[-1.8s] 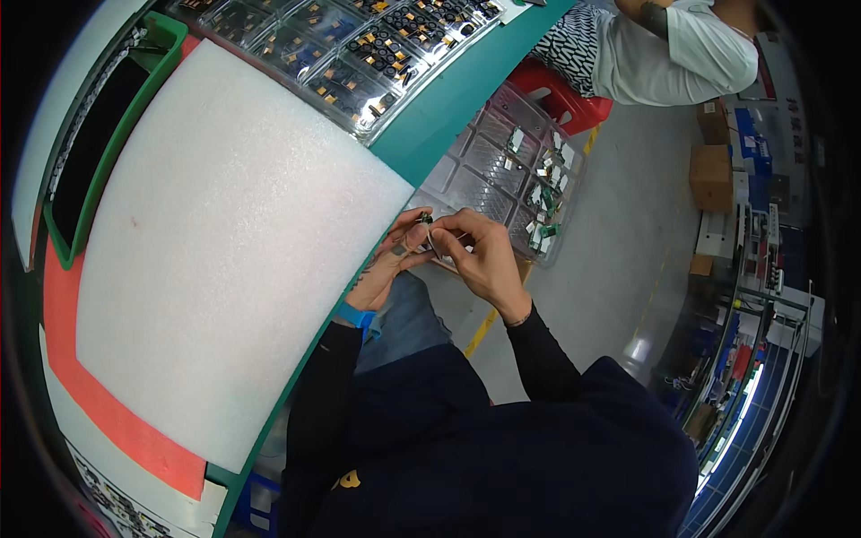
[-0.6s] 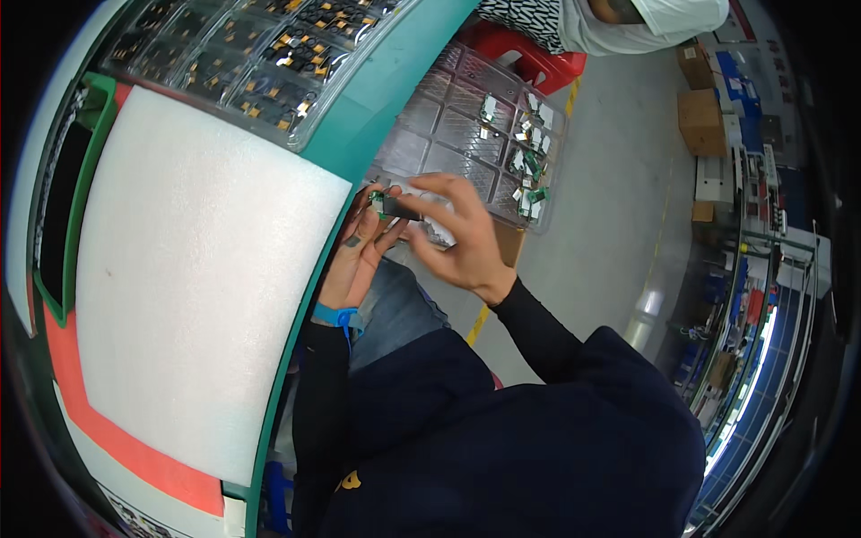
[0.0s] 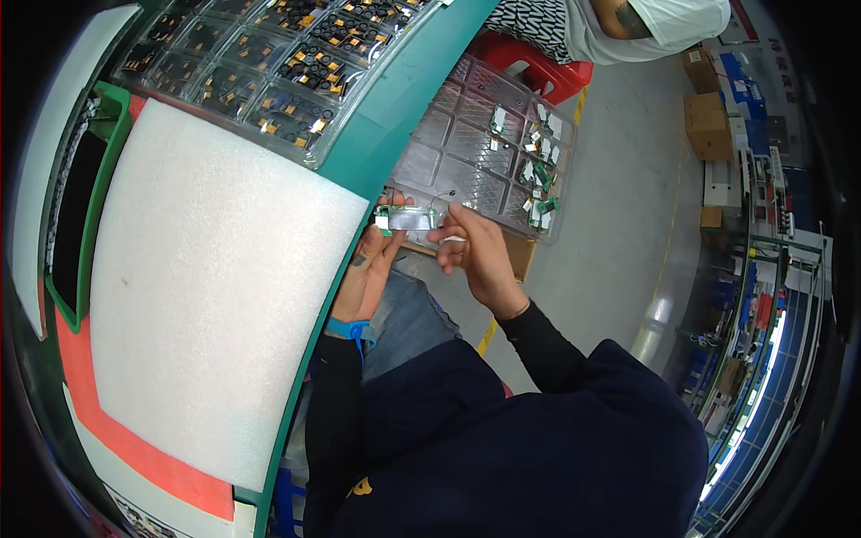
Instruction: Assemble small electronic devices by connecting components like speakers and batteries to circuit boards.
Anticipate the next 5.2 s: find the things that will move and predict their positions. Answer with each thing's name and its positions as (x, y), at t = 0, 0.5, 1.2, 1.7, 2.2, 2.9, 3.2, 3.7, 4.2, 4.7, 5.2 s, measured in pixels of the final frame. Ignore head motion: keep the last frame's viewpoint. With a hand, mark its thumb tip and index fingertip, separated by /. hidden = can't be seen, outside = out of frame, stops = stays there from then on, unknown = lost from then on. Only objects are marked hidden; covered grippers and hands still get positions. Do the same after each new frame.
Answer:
green circuit board with screen: (408, 218) (547, 85) outside hidden hidden hidden hidden hidden hidden hidden outside
green circuit board with screen: (498, 121) (498, 121) (498, 121) (506, 121) (501, 131) (423, 231) (416, 227) (415, 226) (410, 225) (416, 220) (546, 121)
left hand: (374, 227)/(383, 197) (383, 230)/(402, 210) (381, 224)/(400, 210) (380, 227)/(401, 210) (398, 221)/(413, 214) (402, 226)/(406, 206) (404, 229)/(411, 210) (406, 234)/(406, 212) (408, 239)/(407, 212) (399, 233)/(397, 201) (424, 246)/(417, 211)
right hand: (451, 223)/(439, 228) (569, 94)/(553, 94) outside (508, 111)/(517, 120) (508, 138)/(504, 147) (445, 236)/(442, 241) (430, 227)/(430, 227) (428, 233)/(424, 230) (430, 230)/(431, 227) (461, 221)/(449, 222) (577, 112)/(557, 107)

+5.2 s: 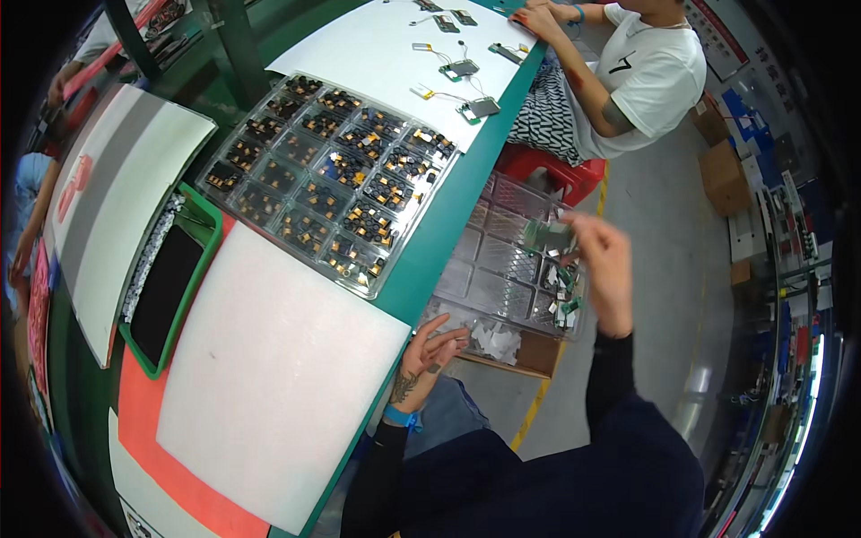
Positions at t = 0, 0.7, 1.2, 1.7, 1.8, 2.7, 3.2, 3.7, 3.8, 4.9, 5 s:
green circuit board with screen: (549, 237) (397, 71) (432, 80) (467, 91) stops
green circuit board with screen: hidden hidden hidden hidden hidden (561, 231) (456, 338) (451, 338) stops
left hand: (455, 349)/(449, 318) (444, 346)/(445, 319) (437, 341)/(442, 323) (440, 337)/(444, 321) (442, 338)/(447, 324) (447, 339)/(449, 325) (453, 346)/(449, 317) (452, 349)/(454, 324) (452, 350)/(454, 325) (437, 341)/(440, 312) (439, 346)/(442, 316)
right hand: (574, 224)/(558, 222) (416, 49)/(430, 53) (579, 179)/(575, 186) (556, 215)/(560, 213) (554, 213)/(560, 211) (572, 239)/(567, 238) (471, 344)/(465, 343) (464, 347)/(460, 338) (464, 350)/(460, 342) (499, 338)/(500, 333) (492, 331)/(485, 335)

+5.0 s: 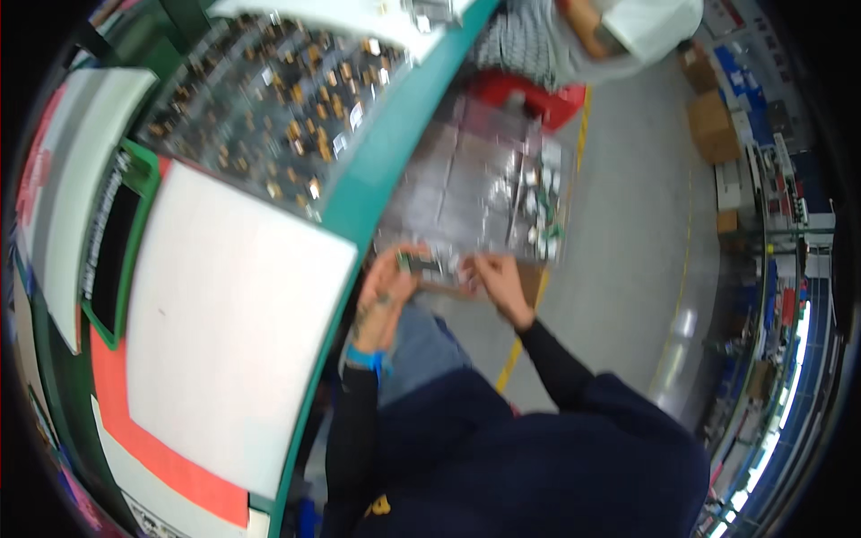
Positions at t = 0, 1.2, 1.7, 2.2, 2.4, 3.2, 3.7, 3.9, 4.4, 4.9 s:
green circuit board with screen: (421, 264) outside hidden hidden hidden hidden hidden hidden hidden hidden
green circuit board with screen: hidden hidden hidden (549, 160) (555, 151) (426, 263) (420, 268) (423, 274) (422, 272) (407, 257)
left hand: (409, 278)/(412, 245) (450, 298)/(454, 260) (442, 293)/(446, 258) (440, 287)/(439, 257) (441, 289)/(440, 258) (403, 262)/(414, 243) (410, 260)/(425, 249) (410, 263)/(424, 251) (407, 263)/(420, 250) (408, 265)/(412, 244)
right hand: (469, 261)/(462, 266) outside (559, 65)/(560, 79) (540, 147)/(541, 154) (563, 155)/(560, 158) (445, 264)/(440, 264) (428, 267)/(428, 264) (428, 269)/(429, 267) (421, 267)/(422, 267) (421, 265)/(418, 262)

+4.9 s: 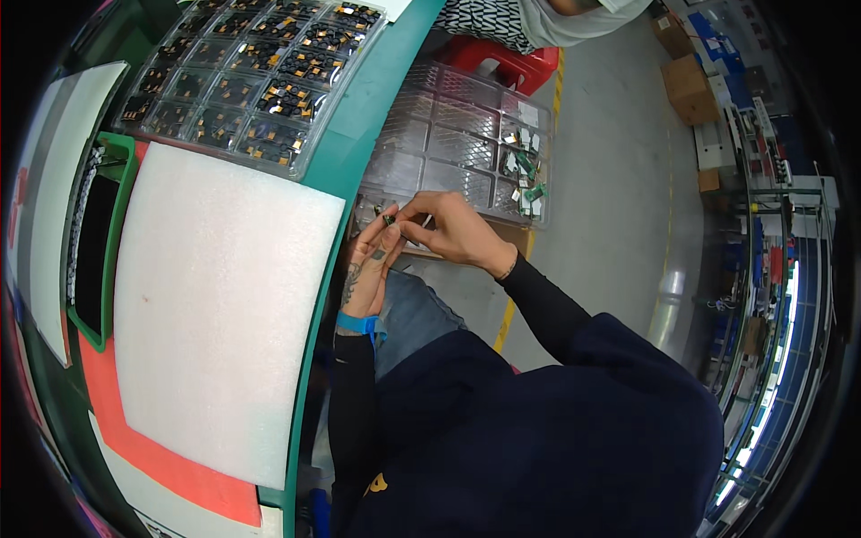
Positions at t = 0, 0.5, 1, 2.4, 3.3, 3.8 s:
green circuit board with screen: hidden hidden hidden hidden (508, 144) (536, 143)
small white protective film: (402, 226) (421, 206) hidden hidden hidden hidden
left hand: (393, 229)/(395, 210) (370, 226)/(375, 204) (379, 231)/(386, 209) (374, 230)/(379, 218) (376, 229)/(387, 220) (380, 226)/(390, 217)
right hand: (407, 228)/(404, 226) (425, 216)/(423, 223) (424, 220)/(410, 226) outside (516, 139)/(528, 146) (536, 137)/(539, 144)

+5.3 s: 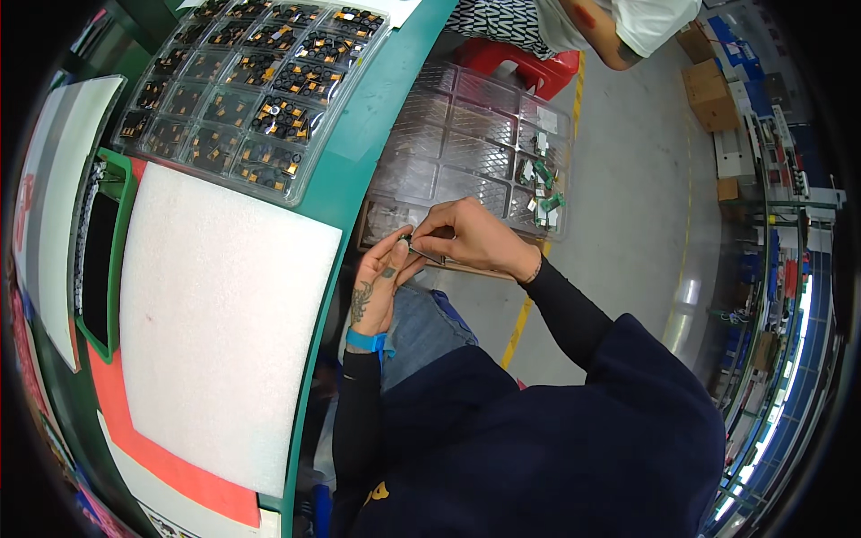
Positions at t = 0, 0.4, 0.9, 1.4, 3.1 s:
green circuit board with screen: (420, 249) (422, 250) (407, 237) (409, 228) outside
right hand: (425, 248)/(422, 243) (425, 247)/(421, 242) (427, 243)/(420, 240) (469, 225)/(466, 225) outside

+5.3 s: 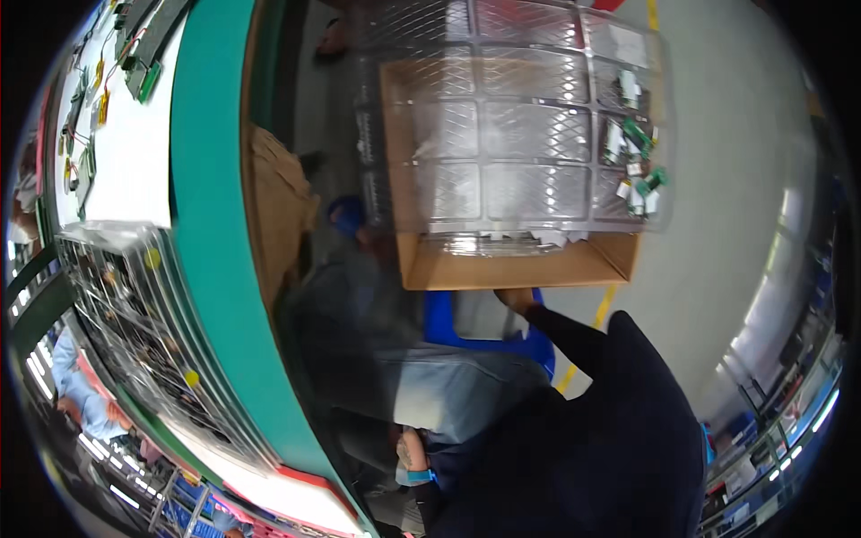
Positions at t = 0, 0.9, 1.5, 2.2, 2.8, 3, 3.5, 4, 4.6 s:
green circuit board with screen: hidden (617, 129) (624, 159) (639, 224) (514, 327) (502, 329) (493, 329) (481, 341) (463, 343)
left hand: (375, 420)/(377, 411) (418, 405)/(410, 389) (382, 366)/(383, 360) (458, 394)/(454, 384) (501, 335)/(511, 300) (485, 328)/(498, 294) (486, 333)/(498, 293) (478, 365)/(491, 308) (447, 356)/(456, 310)
right hand: (480, 289)/(480, 276) (629, 149)/(633, 139) (634, 162)/(643, 158) (661, 214)/(649, 200) (509, 343)/(518, 336) (500, 351)/(504, 338) (501, 342)/(498, 332) (495, 353)/(497, 346) (564, 260)/(564, 251)

